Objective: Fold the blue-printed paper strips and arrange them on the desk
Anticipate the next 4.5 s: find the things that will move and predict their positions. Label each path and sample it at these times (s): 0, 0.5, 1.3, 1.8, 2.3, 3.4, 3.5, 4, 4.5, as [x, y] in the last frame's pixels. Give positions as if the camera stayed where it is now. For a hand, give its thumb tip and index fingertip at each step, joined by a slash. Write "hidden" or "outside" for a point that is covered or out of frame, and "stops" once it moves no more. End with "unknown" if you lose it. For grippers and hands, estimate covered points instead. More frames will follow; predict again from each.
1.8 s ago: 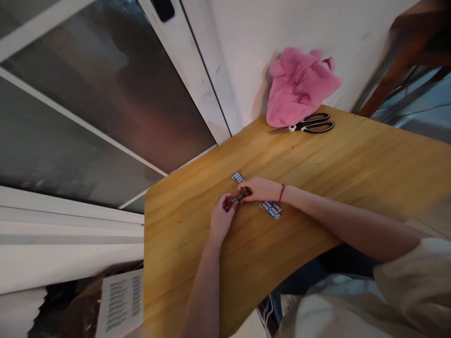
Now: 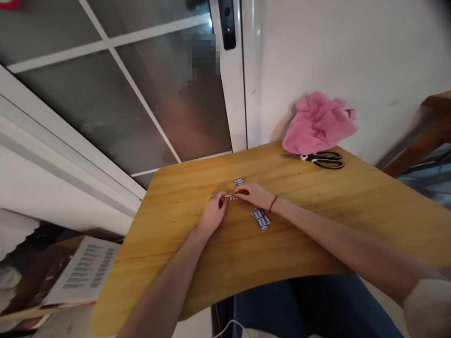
stack of blue-printed paper strips: [231, 197] [235, 194] [240, 197] [237, 197] [239, 193] [242, 189] [241, 190] [239, 192] [242, 187]
left hand: [227, 199]/[229, 198] [232, 197]/[233, 200] [238, 199]/[234, 200] [230, 195]/[231, 196] [221, 197]/[219, 191] [220, 198]/[215, 193] [221, 196]/[215, 190] [232, 197]/[226, 192] [222, 200]/[218, 190]
right hand: [234, 196]/[234, 196] [235, 193]/[235, 194] [233, 201]/[241, 203] [233, 197]/[237, 201] [235, 193]/[238, 197] [236, 188]/[242, 192] [236, 189]/[242, 192] [232, 194]/[237, 197] [236, 187]/[243, 192]

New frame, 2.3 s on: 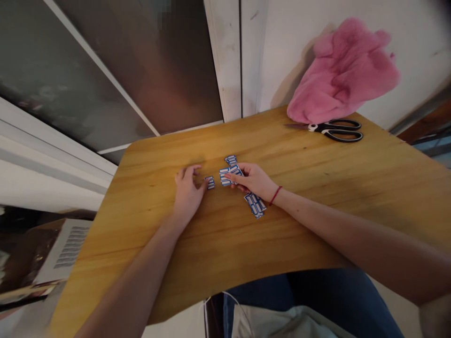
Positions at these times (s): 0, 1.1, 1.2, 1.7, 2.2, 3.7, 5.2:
left hand: [208, 179]/[205, 172] [207, 181]/[200, 175] [207, 178]/[200, 171] [221, 180]/[213, 174] [209, 183]/[205, 171] [218, 179]/[216, 181] [217, 177]/[215, 176]

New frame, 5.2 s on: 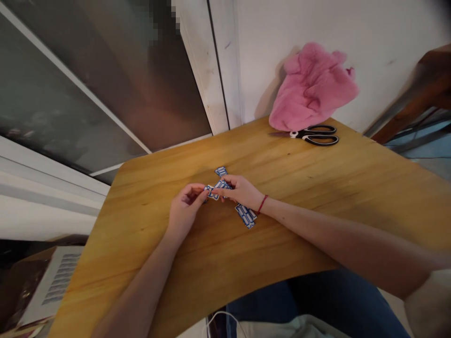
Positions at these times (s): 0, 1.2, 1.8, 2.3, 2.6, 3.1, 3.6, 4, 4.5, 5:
stack of blue-printed paper strips: [222, 187] [276, 160] [277, 163] [278, 159] [277, 161] [282, 158] [284, 162] [284, 163] [280, 165] [290, 157]
left hand: [207, 190]/[205, 189] [258, 161]/[253, 161] [266, 160]/[261, 164] [259, 173]/[253, 176] [265, 159]/[261, 162] [260, 165]/[259, 167] [269, 160]/[266, 162] [257, 167]/[256, 170] [271, 159]/[269, 164] [255, 168]/[250, 173]
right hand: [211, 192]/[219, 193] [267, 163]/[269, 168] [266, 164]/[274, 172] [270, 159]/[272, 164] [269, 162]/[271, 166] [274, 153]/[278, 161] [270, 163]/[278, 169] [275, 158]/[275, 162] [270, 165]/[274, 168] [280, 147]/[280, 155]

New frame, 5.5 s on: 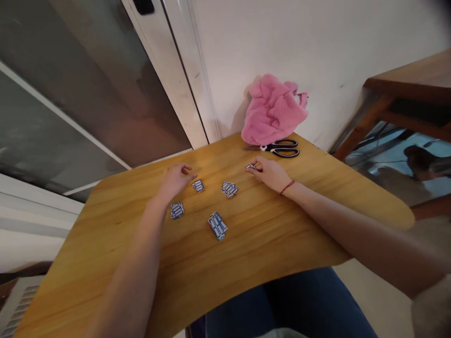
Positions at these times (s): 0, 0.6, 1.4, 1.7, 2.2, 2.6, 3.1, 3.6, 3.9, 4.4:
small stack of blue-printed paper strips: [198, 186] [195, 186] [206, 204] [210, 202] [217, 195] [212, 201] [209, 203] [214, 202] [210, 202] [214, 201]
left hand: [195, 175]/[192, 171] [200, 188]/[196, 181] [213, 207]/[210, 195] [210, 206]/[209, 200] [198, 199]/[198, 198] [199, 200]/[199, 199] [210, 202]/[209, 204] [193, 198]/[189, 198] [204, 199]/[204, 200] [196, 198]/[192, 202]
right hand: [247, 170]/[252, 169] [250, 164]/[249, 163] [207, 204]/[209, 210] [208, 208]/[210, 212] [211, 203]/[219, 205] [215, 199]/[216, 206] [207, 208]/[215, 213] [214, 200]/[217, 205] [208, 206]/[216, 207] [215, 199]/[216, 207]

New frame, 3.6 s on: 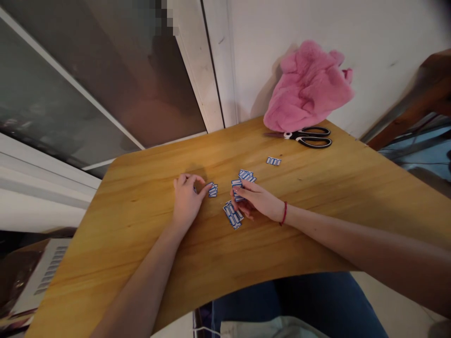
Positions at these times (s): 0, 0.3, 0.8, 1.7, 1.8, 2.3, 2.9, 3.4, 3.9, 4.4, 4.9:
small stack of blue-printed paper strips: [238, 190] [235, 189] [238, 189] [234, 191] [234, 192] [243, 186] [245, 187] [242, 186] [239, 190] [239, 197] [263, 151]
left hand: [208, 184]/[203, 183] [221, 186]/[221, 187] [211, 184]/[207, 188] [225, 188]/[225, 191] [224, 187]/[224, 190] [218, 184]/[213, 182] [223, 183]/[224, 183] [212, 185]/[210, 183] [228, 188]/[228, 191] [234, 194]/[227, 199] [219, 188]/[219, 190]
right hand: [232, 188]/[234, 193] [227, 193]/[234, 195] [232, 187]/[234, 195] [227, 193]/[234, 196] [227, 193]/[232, 197] [229, 188]/[238, 191] [227, 191]/[242, 194] [236, 183]/[242, 187] [228, 191]/[241, 191] [233, 184]/[231, 195] [258, 158]/[256, 154]

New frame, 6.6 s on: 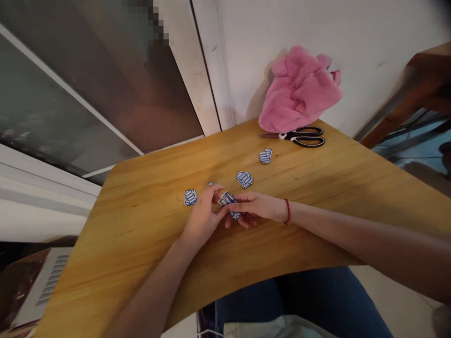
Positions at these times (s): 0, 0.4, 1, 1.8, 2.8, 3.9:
long stack of blue-printed paper strips: [230, 205] [250, 178] [255, 175] [258, 170] [253, 174] [257, 174]
left hand: [227, 204]/[226, 193] [237, 181]/[236, 174] [241, 177]/[239, 177] [228, 179]/[223, 174] [232, 174]/[231, 173] [243, 175]/[243, 178]
right hand: [225, 208]/[227, 216] [243, 178]/[242, 185] [242, 180]/[248, 180] [247, 171]/[257, 177] [247, 175]/[248, 178] [245, 177]/[253, 182]

